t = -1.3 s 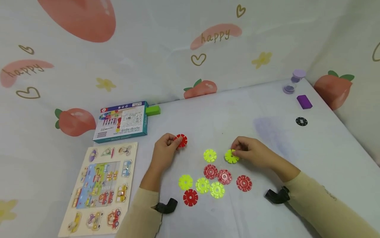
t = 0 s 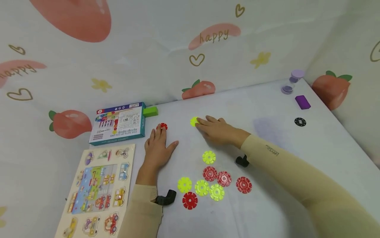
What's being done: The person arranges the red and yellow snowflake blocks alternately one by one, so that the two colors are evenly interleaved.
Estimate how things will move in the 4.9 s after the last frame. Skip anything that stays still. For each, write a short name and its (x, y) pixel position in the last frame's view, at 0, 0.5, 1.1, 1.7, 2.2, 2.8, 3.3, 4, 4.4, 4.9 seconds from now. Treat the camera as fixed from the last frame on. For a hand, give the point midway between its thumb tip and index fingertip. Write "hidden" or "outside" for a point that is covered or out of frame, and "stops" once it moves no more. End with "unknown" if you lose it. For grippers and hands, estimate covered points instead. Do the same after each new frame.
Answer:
yellow snowflake block: (195, 122) (178, 123) (170, 124) stops
red snowflake block: (210, 174) (210, 174) (210, 174) (210, 174) (210, 174) (210, 174) (212, 166) (192, 124) (190, 125) (180, 123)
right hand: (197, 130) (182, 130) (172, 133) (168, 126) (198, 142) (206, 177) (207, 166) (192, 129) (192, 135) (182, 133)

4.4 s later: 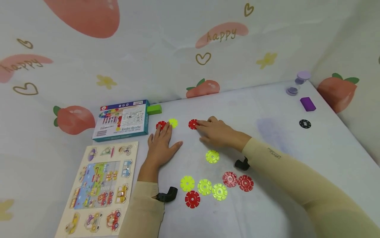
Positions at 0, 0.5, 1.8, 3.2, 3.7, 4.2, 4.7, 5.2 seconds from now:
red snowflake block: (194, 124) (185, 121) stops
yellow snowflake block: (212, 157) (212, 157) (212, 157) (215, 142) (202, 118) (196, 118) stops
right hand: (196, 134) (186, 132) (197, 128) (216, 140) (204, 117) (196, 127) (192, 128) (218, 154)

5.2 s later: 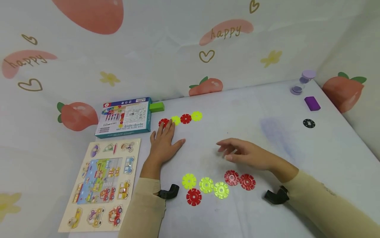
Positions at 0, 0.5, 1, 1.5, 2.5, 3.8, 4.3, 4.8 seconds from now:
red snowflake block: (232, 178) (232, 177) (232, 163) (218, 120) (209, 114) stops
right hand: (221, 153) (230, 180) (227, 164) (217, 119) (208, 122) (206, 126) (205, 126) (211, 152)

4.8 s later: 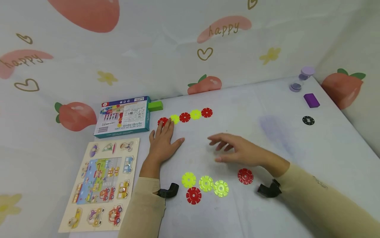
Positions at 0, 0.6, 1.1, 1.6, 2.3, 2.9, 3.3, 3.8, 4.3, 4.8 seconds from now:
yellow snowflake block: (221, 188) (223, 188) (225, 116) (222, 112) (218, 111) stops
red snowflake block: (245, 176) (245, 176) (245, 176) (245, 176) (245, 176) (245, 176) (245, 176) (245, 176) (246, 177) (241, 141)
right hand: (210, 150) (220, 191) (227, 116) (223, 113) (217, 122) (218, 125) (219, 120) (238, 141) (244, 179) (241, 138)

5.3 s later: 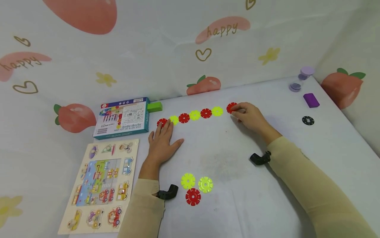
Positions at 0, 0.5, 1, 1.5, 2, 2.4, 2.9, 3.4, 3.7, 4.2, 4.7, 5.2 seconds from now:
yellow snowflake block: (205, 184) (205, 184) (205, 184) (205, 184) (205, 184) (205, 186) (220, 147) (245, 107) (242, 107) stops
right hand: (232, 111) (230, 117) (225, 121) (224, 120) (218, 150) (204, 188) (220, 146) (248, 106) (243, 114) (239, 114) (237, 116) (230, 119)

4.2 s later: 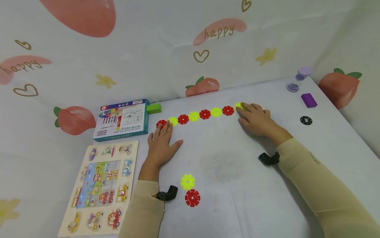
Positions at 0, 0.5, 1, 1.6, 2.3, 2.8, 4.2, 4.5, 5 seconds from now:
red snowflake block: (192, 198) (192, 198) (192, 198) (193, 199) (205, 185) (249, 106) stops
yellow snowflake block: (188, 182) (188, 182) (188, 182) (188, 182) (188, 182) (188, 182) (188, 182) (188, 184) (203, 168)
right hand: (237, 114) (236, 116) (229, 119) (190, 202) (201, 184) (250, 108) (190, 167) (182, 188) (199, 165)

